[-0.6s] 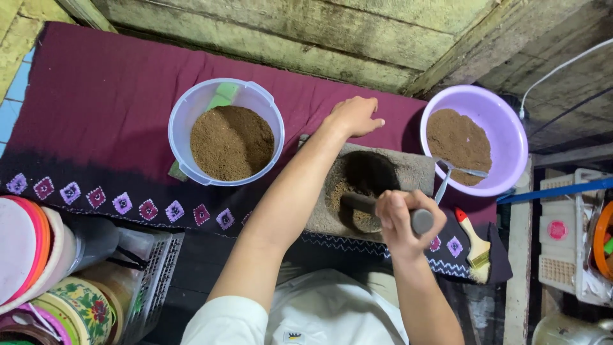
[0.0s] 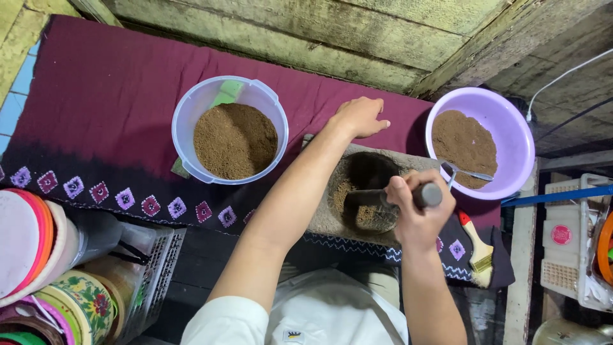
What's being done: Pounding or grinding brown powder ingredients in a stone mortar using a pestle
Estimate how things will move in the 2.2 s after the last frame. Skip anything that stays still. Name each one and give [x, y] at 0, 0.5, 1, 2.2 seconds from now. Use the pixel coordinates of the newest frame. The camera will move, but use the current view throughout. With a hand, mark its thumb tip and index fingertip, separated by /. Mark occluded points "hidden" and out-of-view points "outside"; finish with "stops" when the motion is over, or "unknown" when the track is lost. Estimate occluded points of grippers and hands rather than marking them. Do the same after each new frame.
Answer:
dark cylindrical pestle: [391, 197] [426, 223] [394, 205] [426, 211]
left hand: [388, 123]/[380, 113] [389, 124]/[380, 114] [387, 124]/[379, 115] [398, 118]/[393, 111]
right hand: [398, 178]/[406, 195] [480, 246]/[461, 255] [389, 184]/[390, 212] [408, 191]/[415, 200]

